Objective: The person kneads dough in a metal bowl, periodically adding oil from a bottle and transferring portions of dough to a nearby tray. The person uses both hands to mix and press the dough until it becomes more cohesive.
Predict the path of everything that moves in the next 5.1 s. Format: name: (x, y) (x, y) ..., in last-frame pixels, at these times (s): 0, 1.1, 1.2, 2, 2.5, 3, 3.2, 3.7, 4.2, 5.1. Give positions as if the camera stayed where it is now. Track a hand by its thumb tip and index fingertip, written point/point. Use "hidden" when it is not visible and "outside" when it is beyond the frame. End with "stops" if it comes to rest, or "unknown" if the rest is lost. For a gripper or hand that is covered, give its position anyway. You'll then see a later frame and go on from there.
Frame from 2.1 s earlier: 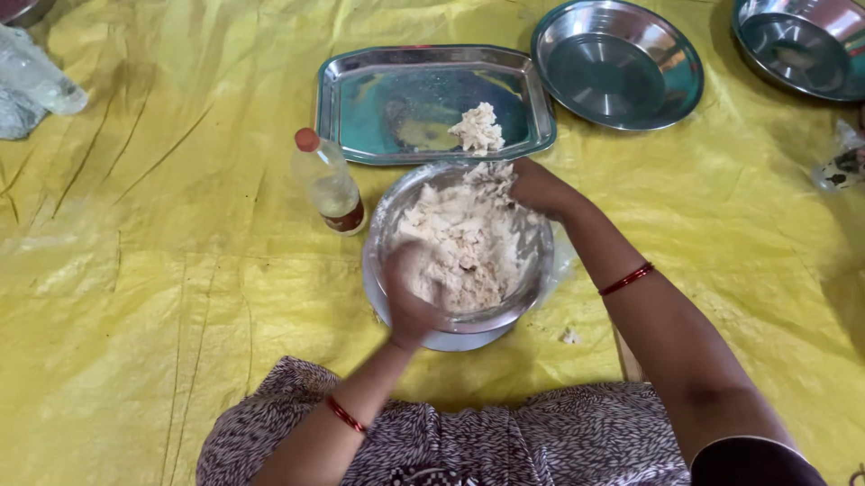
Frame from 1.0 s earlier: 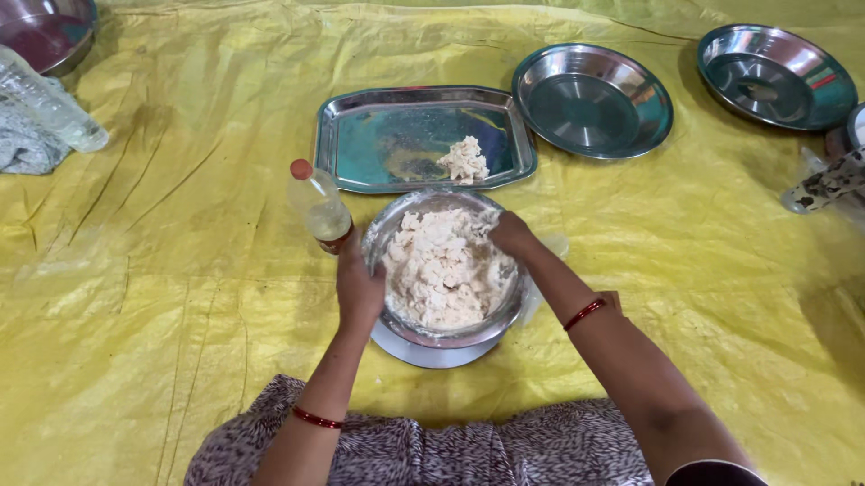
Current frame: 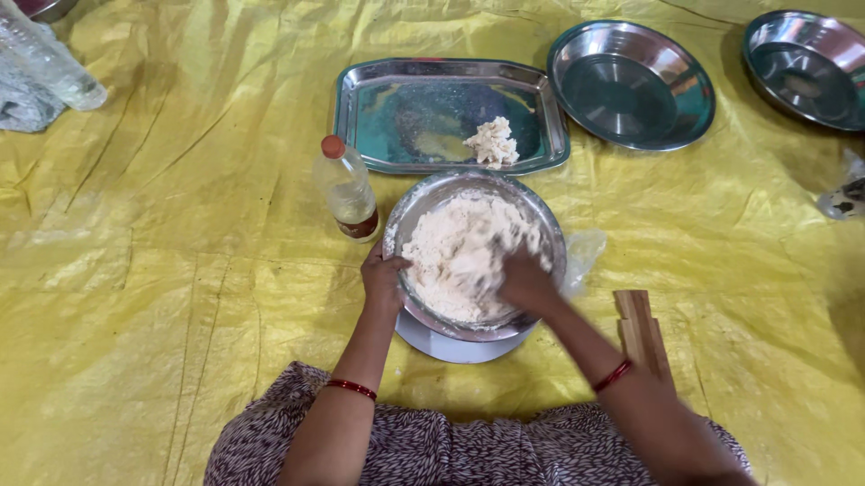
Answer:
left hand: (409, 261)/(399, 228) (400, 256)/(402, 226) (402, 256)/(403, 224) (399, 258)/(400, 226) (384, 226)/(401, 224) (409, 233)/(398, 220) (397, 227)/(401, 222) (401, 237)/(398, 228) (406, 248)/(397, 231) (409, 244)/(400, 231)
right hand: (503, 286)/(502, 254) (500, 249)/(495, 224) (506, 247)/(504, 224) (501, 229)/(506, 205) (451, 210)/(447, 194) (490, 284)/(480, 264) (457, 250)/(443, 238) (502, 257)/(517, 245) (468, 234)/(462, 233) (511, 276)/(483, 254)

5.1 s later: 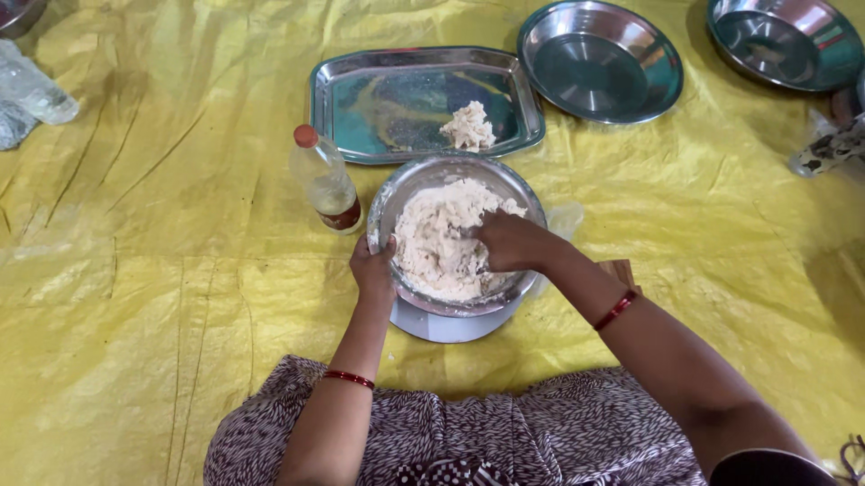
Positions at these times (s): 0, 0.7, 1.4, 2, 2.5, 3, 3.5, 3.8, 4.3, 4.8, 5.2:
right hand: (499, 257)/(470, 238) (512, 215)/(489, 204) (495, 202)/(482, 193) (496, 193)/(485, 186) (510, 179)/(493, 181) (479, 211)/(476, 187) (492, 211)/(481, 200) (485, 217)/(472, 176) (494, 193)/(483, 174) (503, 199)/(489, 180) (519, 184)/(505, 174)

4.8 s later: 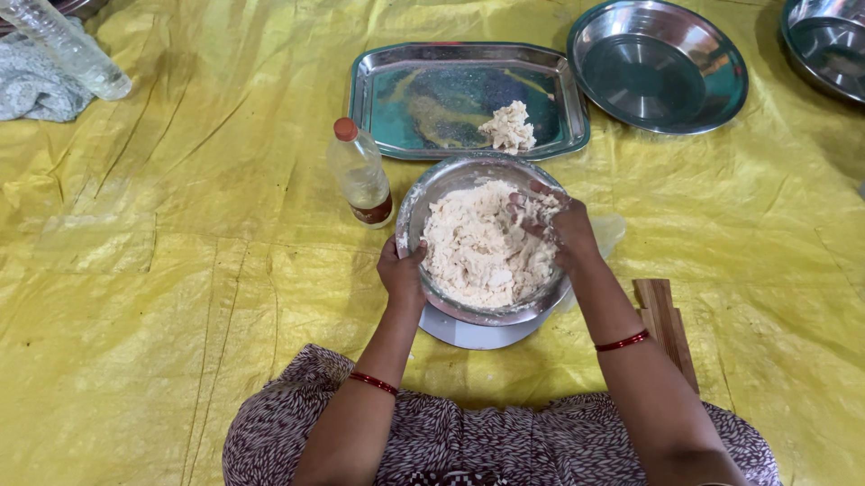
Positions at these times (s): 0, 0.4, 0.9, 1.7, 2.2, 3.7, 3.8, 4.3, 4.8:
left hand: (425, 242)/(412, 231) (425, 242)/(411, 230) (426, 241)/(412, 230) (417, 239)/(391, 228) (510, 239)/(482, 204) (480, 189)/(466, 186) (490, 200)/(480, 196) (516, 196)/(498, 167) (517, 206)/(502, 186)
right hand: (542, 206)/(529, 184) (560, 191)/(545, 179) (527, 211)/(520, 184) (567, 170)/(531, 194) (553, 200)/(536, 163) (503, 247)/(479, 238) (507, 250)/(476, 239) (510, 241)/(479, 236) (501, 252)/(489, 241)

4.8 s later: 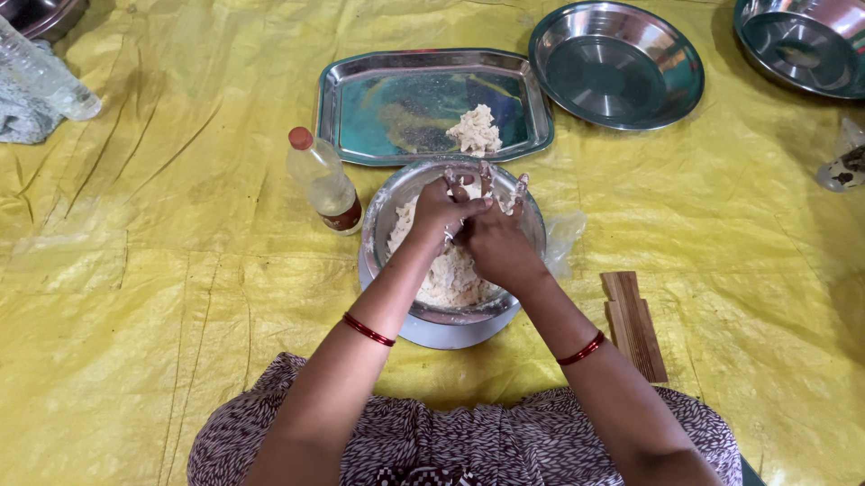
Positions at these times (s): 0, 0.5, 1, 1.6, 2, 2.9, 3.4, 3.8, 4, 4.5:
left hand: (488, 204)/(474, 186) (456, 175)/(454, 165) (483, 224)/(485, 208) (477, 215)/(478, 228) (453, 203)/(460, 192) (458, 198)/(450, 201) (449, 201)/(457, 196) (454, 203)/(456, 209) (473, 209)/(459, 211) (424, 171)/(434, 167)
right hand: (476, 250)/(464, 240) (476, 258)/(459, 247) (528, 207)/(504, 151) (559, 195)/(512, 143) (534, 197)/(509, 158) (473, 211)/(487, 218) (479, 230)/(473, 213) (485, 229)/(482, 229) (478, 222)/(490, 226) (457, 221)/(471, 191)

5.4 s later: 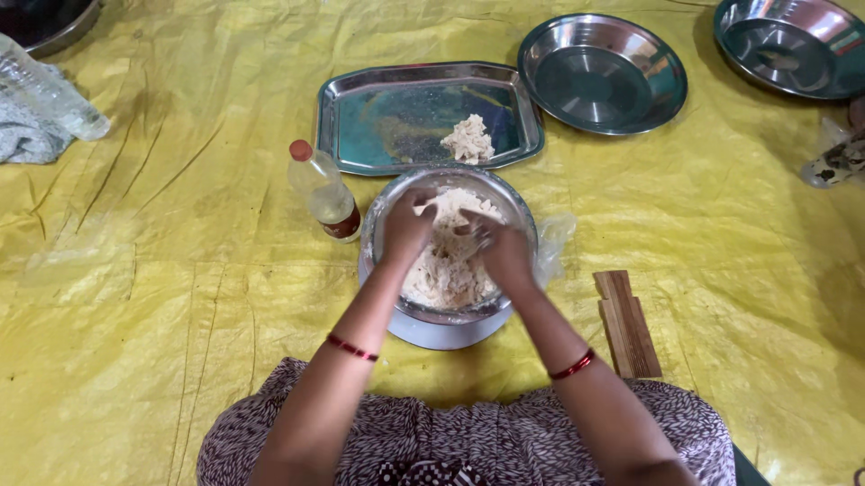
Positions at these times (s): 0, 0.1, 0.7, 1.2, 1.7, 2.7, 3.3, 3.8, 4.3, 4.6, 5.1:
steel mixing bowl: (449, 244) (448, 245) (459, 246) (461, 249) stops
left hand: (434, 207)/(428, 193) (406, 234)/(389, 209) (389, 246)/(376, 225) (330, 251)/(382, 230) (395, 239)/(388, 225) (402, 249)/(390, 231) (405, 245)/(392, 227) (393, 239)/(396, 233) (406, 243)/(398, 227) stops
right hand: (475, 234)/(461, 212) (497, 223)/(490, 206) (412, 205)/(416, 192) (416, 225)/(399, 214) (439, 271)/(434, 266) (466, 220)/(453, 208) (501, 256)/(455, 247) (406, 263)/(396, 244) (525, 285)/(518, 245) (492, 281)/(500, 247) (505, 229)/(496, 207)

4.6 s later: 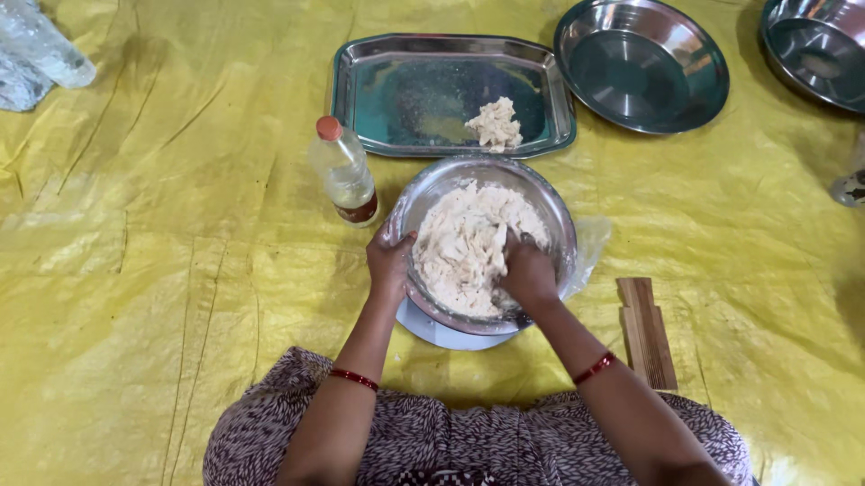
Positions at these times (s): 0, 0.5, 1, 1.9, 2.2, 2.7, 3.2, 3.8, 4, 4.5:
steel mixing bowl: (482, 244) (480, 242) (482, 240) (467, 239) stops
large mass of crumbly dough: (474, 248) (474, 245) (475, 244) (446, 243) (432, 251) (428, 226) (445, 234) (444, 238) stops
blue plastic bowl: hidden hidden hidden (681, 225) (677, 229) (554, 330) (34, 203) (10, 174) stops
left hand: (415, 234)/(405, 215) (417, 231)/(408, 216) (417, 232)/(405, 217) (609, 290)/(606, 286) (632, 275)/(630, 278) (458, 419)/(460, 405) (91, 259)/(76, 253) (388, 261)/(365, 254) (393, 226)/(378, 208) (392, 227)/(383, 203)
right hand: (499, 278)/(509, 243) (519, 227)/(511, 203) (520, 267)/(534, 226) (479, 256)/(478, 264) (463, 265)/(463, 268) (461, 258)/(459, 253) (479, 256)/(477, 243) (492, 249)/(502, 222) (483, 233)/(488, 190) (449, 226)/(443, 213)

